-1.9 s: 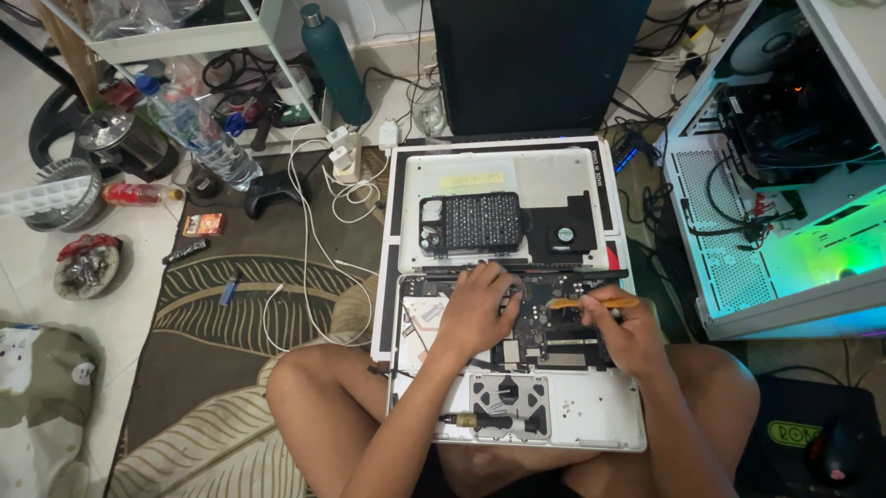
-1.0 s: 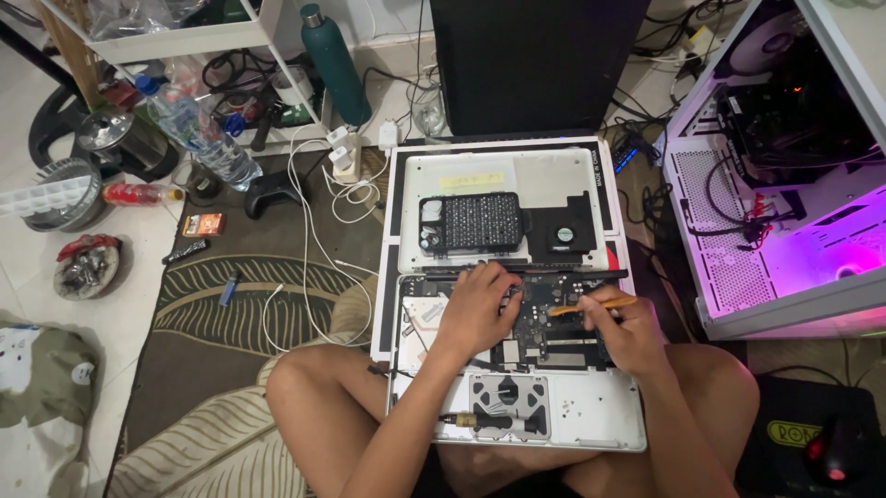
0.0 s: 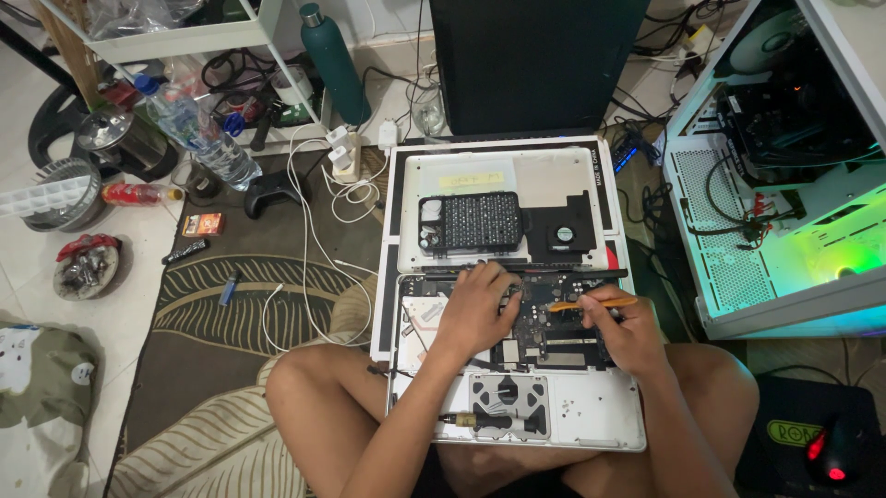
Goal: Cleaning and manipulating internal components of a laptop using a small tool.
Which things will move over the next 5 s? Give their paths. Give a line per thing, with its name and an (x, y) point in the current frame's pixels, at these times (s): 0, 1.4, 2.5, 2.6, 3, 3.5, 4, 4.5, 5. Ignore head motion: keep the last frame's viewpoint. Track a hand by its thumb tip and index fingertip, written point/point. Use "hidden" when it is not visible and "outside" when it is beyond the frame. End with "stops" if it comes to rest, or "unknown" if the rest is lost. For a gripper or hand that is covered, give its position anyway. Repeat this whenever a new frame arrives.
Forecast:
left hand: (518, 298)/(518, 286) (518, 298)/(518, 286) (520, 298)/(517, 286) (520, 298)/(517, 287) (519, 297)/(517, 286) (518, 297)/(519, 286) (521, 297)/(518, 287) (522, 298)/(517, 285) (503, 278)/(504, 271)
right hand: (582, 299)/(579, 319) (581, 299)/(580, 318) (584, 301)/(586, 322) (587, 297)/(586, 316) (588, 300)/(587, 320) (593, 295)/(592, 321) (593, 294)/(592, 315) (590, 295)/(587, 312) (604, 294)/(599, 315)

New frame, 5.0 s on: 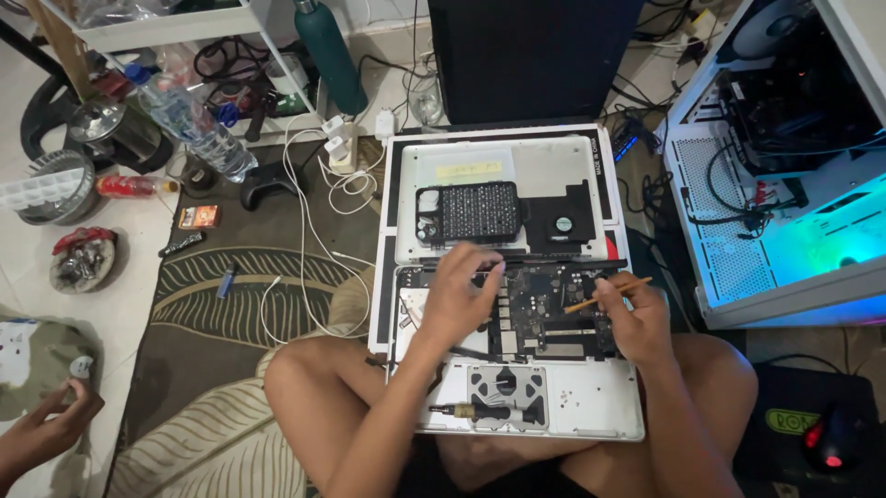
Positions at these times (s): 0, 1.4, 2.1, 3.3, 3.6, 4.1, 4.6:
small orange-handled brush: (605, 296) (550, 266) (563, 286) (575, 284) (585, 275) (598, 276) (603, 276)
left hand: (500, 270)/(501, 262) (394, 284)/(383, 272) (398, 274)/(391, 268) (518, 286)/(517, 268) stops
right hand: (601, 285)/(596, 306) (540, 269)/(539, 280) (563, 272)/(567, 296) (566, 282)/(563, 292) (576, 277)/(574, 283) (589, 275)/(585, 283) (596, 275)/(591, 289)

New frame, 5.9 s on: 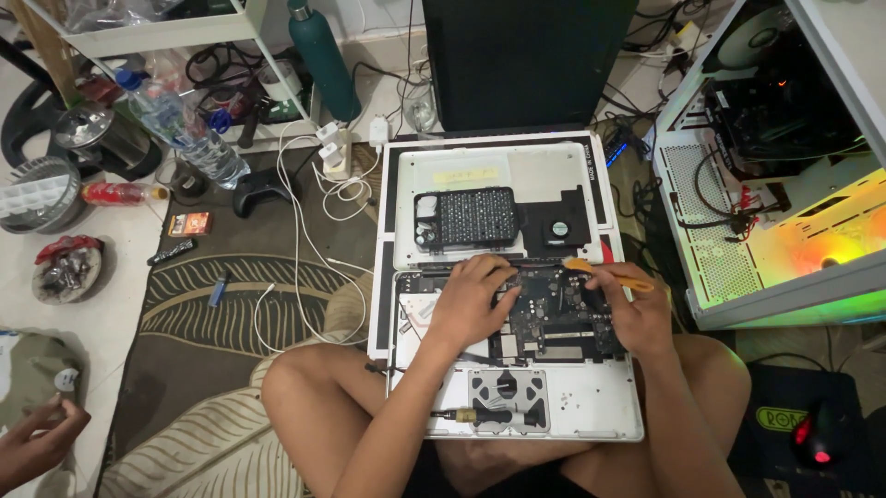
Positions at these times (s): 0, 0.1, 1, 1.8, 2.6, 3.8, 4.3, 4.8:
small orange-handled brush: (606, 275) (605, 275) (602, 278) (602, 278) (600, 279) (635, 273) (676, 265) (677, 262)
left hand: (514, 293)/(515, 275) (515, 294)/(515, 277) (515, 294)/(515, 276) (515, 294)/(515, 276) (515, 294)/(515, 277) (516, 295)/(515, 277) (551, 280)/(547, 262) (603, 277)/(592, 263)
right hand: (598, 273)/(589, 279) (595, 272)/(586, 280) (593, 275)/(584, 282) (591, 273)/(582, 280) (591, 275)/(581, 280) (629, 264)/(620, 281) (686, 250)/(668, 263) (693, 249)/(670, 260)

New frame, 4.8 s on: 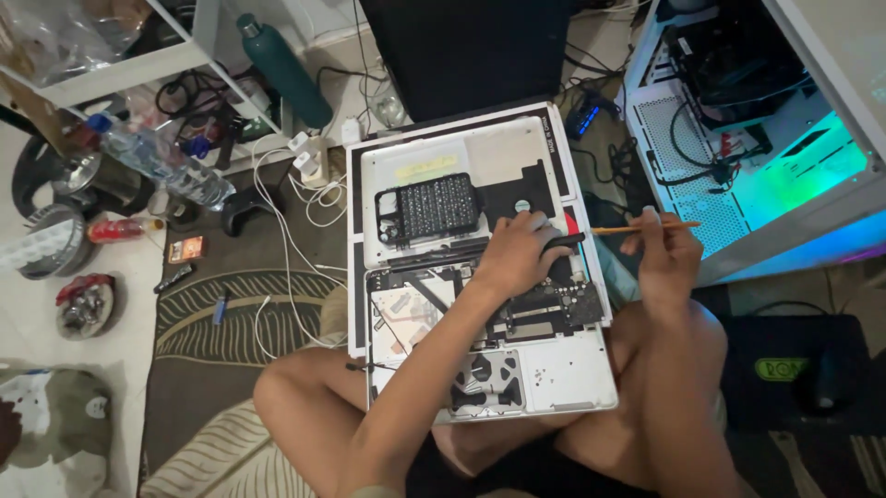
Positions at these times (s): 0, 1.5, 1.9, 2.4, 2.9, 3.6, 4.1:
small orange-handled brush: (638, 228) (631, 233) (631, 233) (630, 233) (639, 224) (612, 228) (615, 227)
right hand: (651, 212)/(631, 226) (640, 215)/(622, 232) (640, 217)/(623, 232) (640, 216)/(623, 232) (645, 214)/(632, 219) (576, 249)/(585, 234) (582, 245)/(589, 232)

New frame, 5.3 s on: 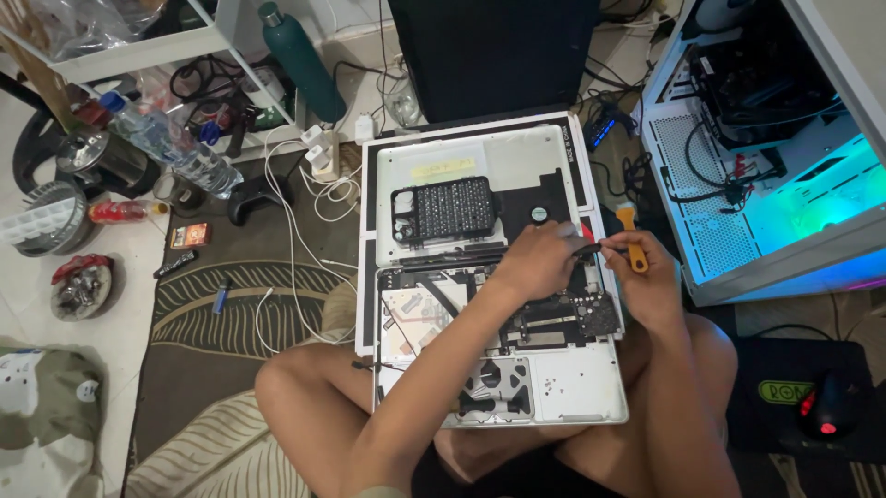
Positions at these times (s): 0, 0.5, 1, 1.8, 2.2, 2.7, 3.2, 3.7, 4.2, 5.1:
left hand: (570, 259)/(583, 247) (499, 263)/(497, 246) (486, 279)/(485, 275) (483, 278)/(478, 277) (483, 278)/(475, 268) stops

